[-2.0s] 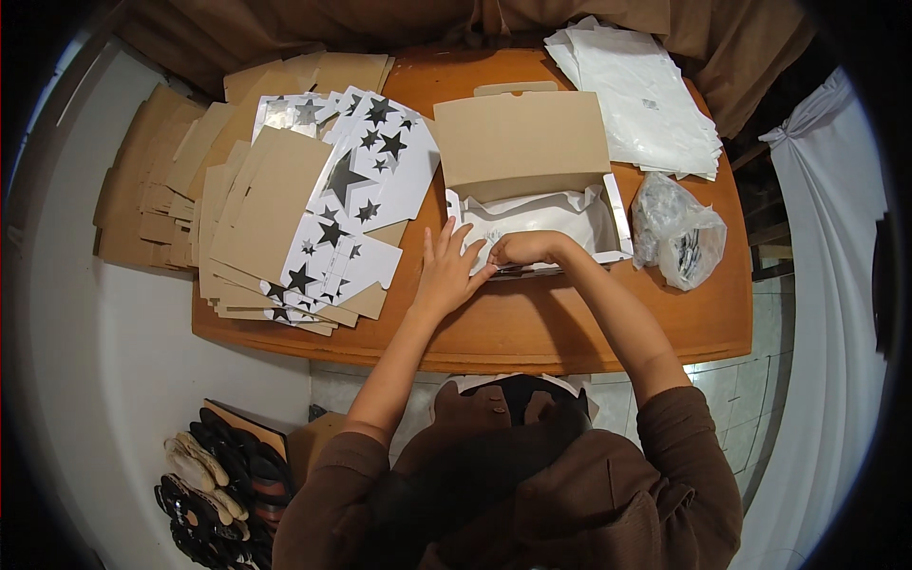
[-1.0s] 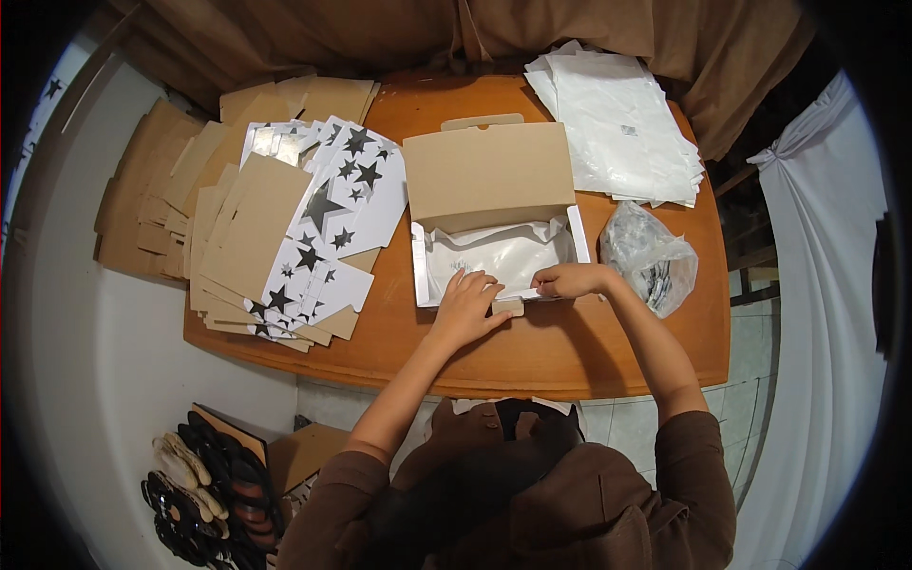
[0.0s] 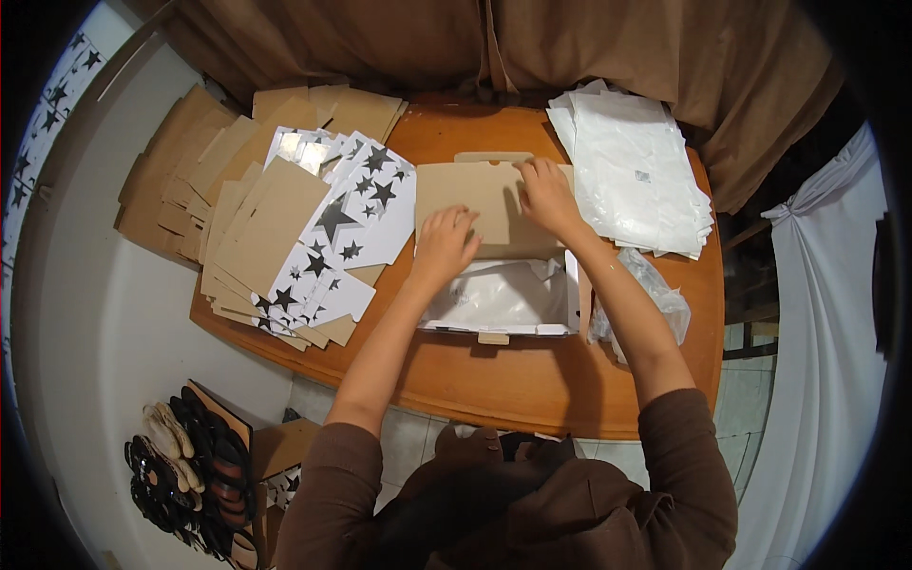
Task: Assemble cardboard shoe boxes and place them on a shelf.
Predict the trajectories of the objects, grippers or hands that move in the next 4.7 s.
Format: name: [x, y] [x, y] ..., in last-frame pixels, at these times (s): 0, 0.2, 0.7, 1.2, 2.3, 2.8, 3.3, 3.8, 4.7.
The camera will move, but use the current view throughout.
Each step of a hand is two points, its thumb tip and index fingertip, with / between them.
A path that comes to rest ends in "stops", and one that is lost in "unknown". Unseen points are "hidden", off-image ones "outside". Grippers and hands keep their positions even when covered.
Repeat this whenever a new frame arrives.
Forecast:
star-patterned cardboard shoe box: [499, 268] [496, 268] [489, 285] [493, 289] [496, 282] stops
left hand: [480, 242]/[478, 219] [475, 210]/[472, 183] [452, 230]/[460, 203] [450, 289]/[469, 278] [463, 316]/[472, 294] [463, 307]/[468, 285] [464, 302]/[469, 276] [465, 308]/[471, 287] [481, 340]/[485, 332]
right hand: [521, 193]/[515, 169] [522, 167]/[517, 142] [532, 240]/[531, 232] [523, 315]/[519, 288] [526, 320]/[514, 303] [526, 318]/[513, 300] [521, 314]/[507, 295] [518, 326]/[516, 299] [503, 343]/[506, 335]

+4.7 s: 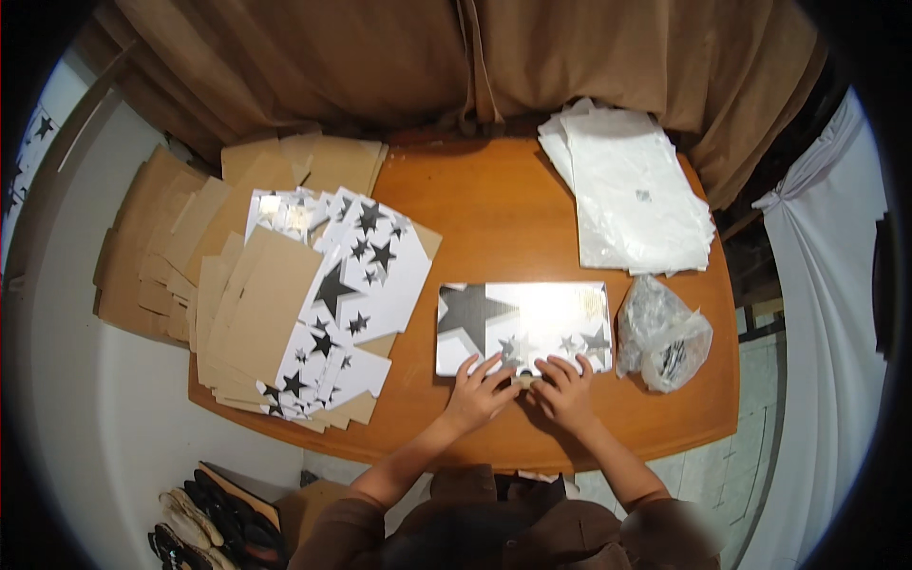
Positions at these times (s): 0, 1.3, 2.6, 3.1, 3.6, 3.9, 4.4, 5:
left hand: [512, 394]/[516, 387] [513, 369]/[523, 363] [538, 370]/[538, 333] [539, 366]/[537, 332] [536, 373]/[538, 340] [533, 388]/[541, 359] [554, 398]/[559, 357] [565, 401]/[560, 356]
right hand: [535, 393]/[538, 386] [537, 373]/[535, 367] [565, 300]/[562, 276] [560, 287]/[563, 270] [572, 299]/[575, 282] [577, 317]/[580, 297] [582, 318]/[585, 301] [583, 320]/[589, 306]

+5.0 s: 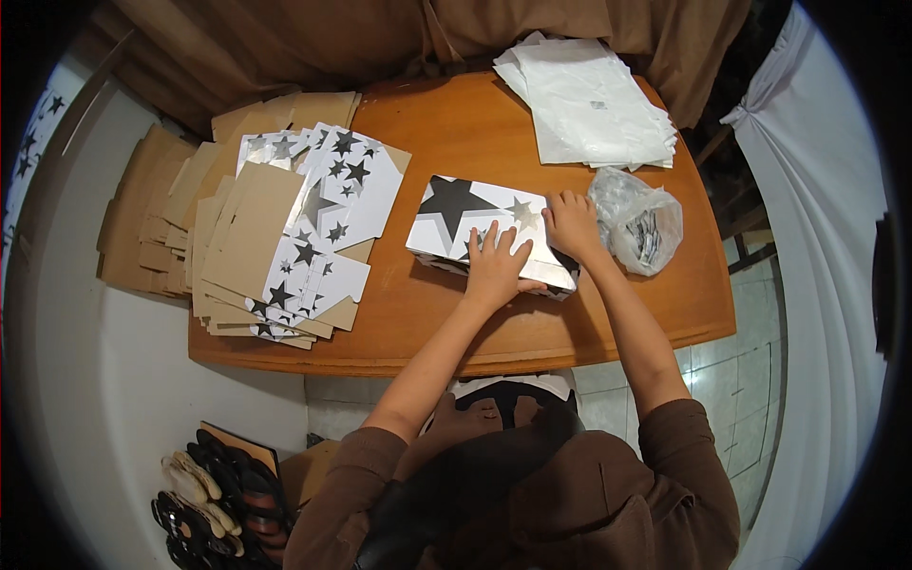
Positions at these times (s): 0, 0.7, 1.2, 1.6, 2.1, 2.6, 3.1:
star-patterned cardboard shoe box: [493, 237] [525, 221] [536, 234] [523, 219] [347, 276] hidden hidden
left hand: [541, 290]/[529, 243] [530, 329]/[497, 284] [539, 326]/[497, 283] [520, 306]/[521, 258] [411, 359]/[366, 328] outside unknown
right hand: [548, 210]/[552, 197] [575, 258]/[578, 234] [586, 249]/[578, 210] [570, 285]/[554, 246] [449, 307]/[403, 289] [165, 540]/[144, 569] unknown

